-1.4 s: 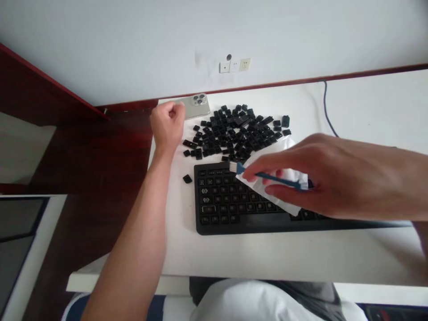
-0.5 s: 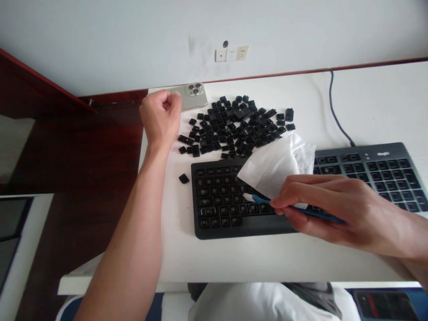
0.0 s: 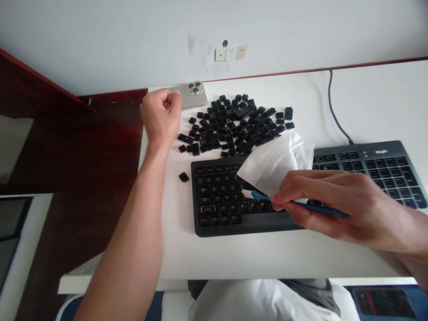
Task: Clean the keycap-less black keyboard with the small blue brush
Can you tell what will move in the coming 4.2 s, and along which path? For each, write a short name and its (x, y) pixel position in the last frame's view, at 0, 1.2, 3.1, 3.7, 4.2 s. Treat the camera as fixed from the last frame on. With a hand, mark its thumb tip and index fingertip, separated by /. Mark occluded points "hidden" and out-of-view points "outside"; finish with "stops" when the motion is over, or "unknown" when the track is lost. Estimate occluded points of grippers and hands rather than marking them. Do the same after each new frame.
small blue brush: (294, 204) (249, 180) hidden (298, 209) (297, 207)
right hand: (287, 207)/(278, 208) (241, 189)/(249, 198) unknown

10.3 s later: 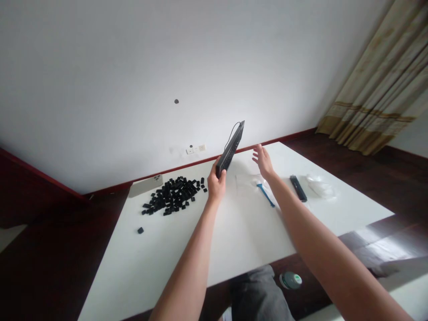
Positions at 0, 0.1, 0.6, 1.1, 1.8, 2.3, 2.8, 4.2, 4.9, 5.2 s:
black keyboard: (231, 149) (234, 150) (239, 149) (238, 153) (235, 151) (223, 151) stops
crumpled white tissue: (320, 187) (320, 187) (320, 187) (320, 187) (320, 187) (320, 187) (320, 187) (230, 174) (228, 180) (266, 147)
left hand: (226, 170)/(222, 158) (228, 172)/(224, 159) (234, 175)/(233, 158) (234, 176)/(234, 159) (229, 172)/(228, 157) (218, 166)/(214, 156) stops
right hand: (261, 144)/(253, 147) (258, 145)/(251, 148) (236, 153)/(235, 150) (236, 156)/(236, 156) (237, 154)/(234, 149) (254, 147)/(250, 150) (255, 182)/(258, 184) (231, 170)/(231, 166) (231, 179)/(228, 177) (263, 152)/(266, 148)

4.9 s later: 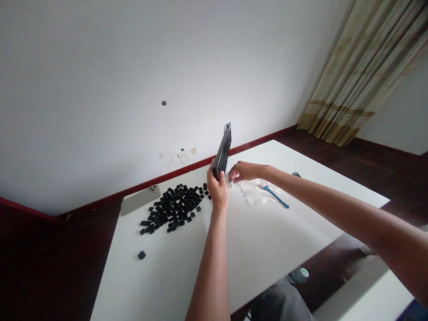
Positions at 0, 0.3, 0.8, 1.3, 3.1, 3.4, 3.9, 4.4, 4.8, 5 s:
black keyboard: (223, 152) (223, 152) (223, 151) (225, 152) (236, 152) (232, 151) stops
crumpled white tissue: (232, 183) (264, 145) (238, 171) (240, 209) (310, 164) stops
left hand: (221, 171)/(215, 160) (221, 171)/(215, 160) (220, 170)/(215, 159) (222, 171)/(217, 159) (237, 173)/(230, 160) (234, 172)/(227, 159) (239, 172)/(230, 158) stops
right hand: (234, 181)/(231, 180) (262, 150)/(264, 147) (245, 174)/(243, 173) (249, 210)/(240, 210) unknown

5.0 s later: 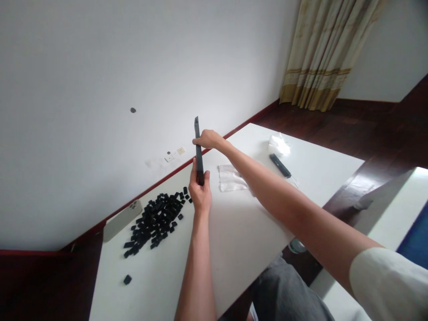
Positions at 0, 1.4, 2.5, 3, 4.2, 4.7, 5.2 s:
left hand: (207, 170)/(195, 158) (187, 169)/(187, 164) (192, 171)/(190, 164) stops
right hand: (195, 142)/(201, 144) (202, 140)/(209, 141) stops

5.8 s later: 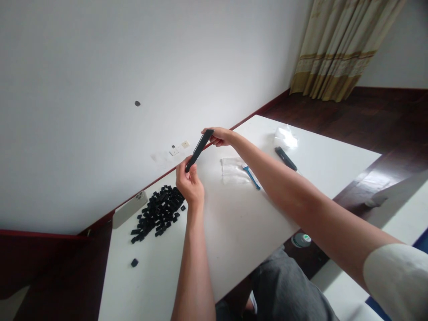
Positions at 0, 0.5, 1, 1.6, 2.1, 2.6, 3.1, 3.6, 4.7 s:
black keyboard: (199, 149) (205, 149) (212, 148) (212, 153) (209, 154) (209, 154) (208, 153) (210, 152) (169, 149)
left hand: (194, 165)/(191, 158) (199, 165)/(196, 159) (193, 161)/(188, 157) (189, 163)/(189, 161) (188, 162)/(189, 161) (187, 162)/(190, 161) (186, 164)/(189, 162) (187, 163)/(191, 162) (162, 167)/(167, 164)
right hand: (201, 133)/(210, 133) (204, 135)/(213, 135) (210, 137)/(215, 141) (210, 138)/(213, 143) (208, 142)/(210, 144) (206, 142)/(212, 145) (206, 141)/(212, 144) (205, 141)/(213, 144) (226, 118)/(227, 118)

